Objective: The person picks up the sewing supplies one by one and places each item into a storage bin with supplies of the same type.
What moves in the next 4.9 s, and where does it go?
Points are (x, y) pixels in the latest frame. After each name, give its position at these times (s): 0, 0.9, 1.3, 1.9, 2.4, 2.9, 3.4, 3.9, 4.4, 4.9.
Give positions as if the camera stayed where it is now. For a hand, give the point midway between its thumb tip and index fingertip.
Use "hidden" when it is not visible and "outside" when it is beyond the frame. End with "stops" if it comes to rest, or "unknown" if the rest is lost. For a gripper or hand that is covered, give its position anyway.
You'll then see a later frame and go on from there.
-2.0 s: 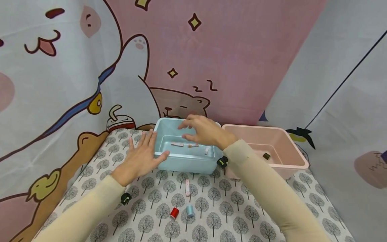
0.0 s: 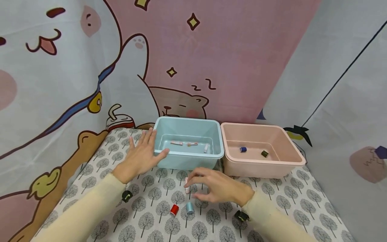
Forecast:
light blue thread spool: (190, 208) (190, 208) (190, 208) (189, 208) (190, 204) (193, 194) (201, 184) (210, 169) (219, 154) (225, 145)
right hand: (193, 194) (192, 210) (192, 212) (192, 212) (193, 208) (196, 199) (203, 189) (212, 174) (221, 158) (229, 147)

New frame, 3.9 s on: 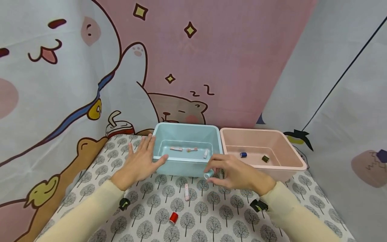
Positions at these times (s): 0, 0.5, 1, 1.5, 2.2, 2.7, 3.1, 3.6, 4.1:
light blue thread spool: (209, 174) (217, 159) (224, 149) (233, 139) (235, 131) (237, 128) (237, 153) stops
right hand: (211, 179) (220, 163) (228, 152) (234, 140) (236, 133) (239, 131) (240, 130) (239, 133) (236, 143)

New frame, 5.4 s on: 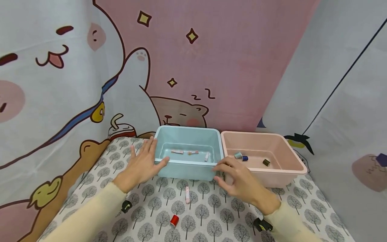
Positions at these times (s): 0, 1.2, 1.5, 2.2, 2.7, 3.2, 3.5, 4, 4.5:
red thread spool: (174, 220) (174, 220) (174, 220) (174, 220) (176, 219) (178, 213) (181, 208) (187, 199) (198, 188)
right hand: (218, 176) (188, 212) (183, 218) (176, 225) (176, 225) (180, 219) (183, 214) (189, 204) (199, 191)

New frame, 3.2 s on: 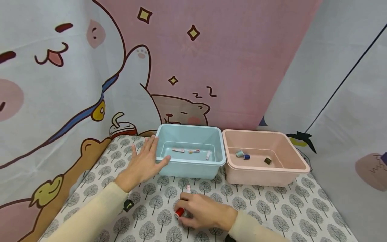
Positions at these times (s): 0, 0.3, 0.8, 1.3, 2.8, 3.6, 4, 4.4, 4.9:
red thread spool: (180, 212) (183, 207) (189, 198) (199, 187) (218, 165) (227, 158) (233, 151) (239, 144) (247, 139)
right hand: (181, 218) (185, 213) (191, 203) (201, 190) (221, 169) (229, 162) (235, 155) (242, 147) (250, 141)

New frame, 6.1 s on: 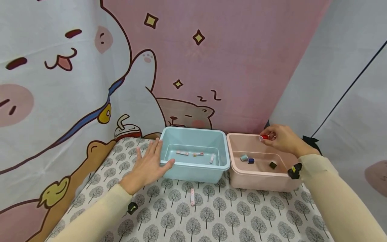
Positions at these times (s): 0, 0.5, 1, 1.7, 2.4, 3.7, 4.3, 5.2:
red thread spool: (264, 137) (269, 137) (259, 161) stops
right hand: (265, 140) (269, 140) (268, 140) (262, 141) (253, 147) (231, 175) (216, 190) (198, 200)

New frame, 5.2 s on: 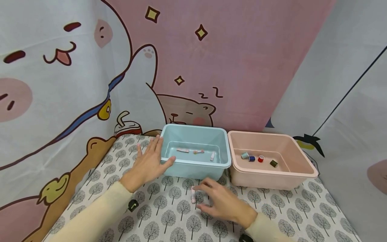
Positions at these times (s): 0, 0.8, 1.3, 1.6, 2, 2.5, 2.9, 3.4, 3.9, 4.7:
slim pink and white sewing tool: (193, 195) (193, 195) (194, 194) (194, 193) (194, 193) (196, 191) (197, 188) (200, 180) (204, 164) (206, 144)
right hand: (199, 198) (194, 196) (196, 195) (194, 194) (196, 194) (197, 193) (199, 190) (202, 182) (204, 166) (207, 144)

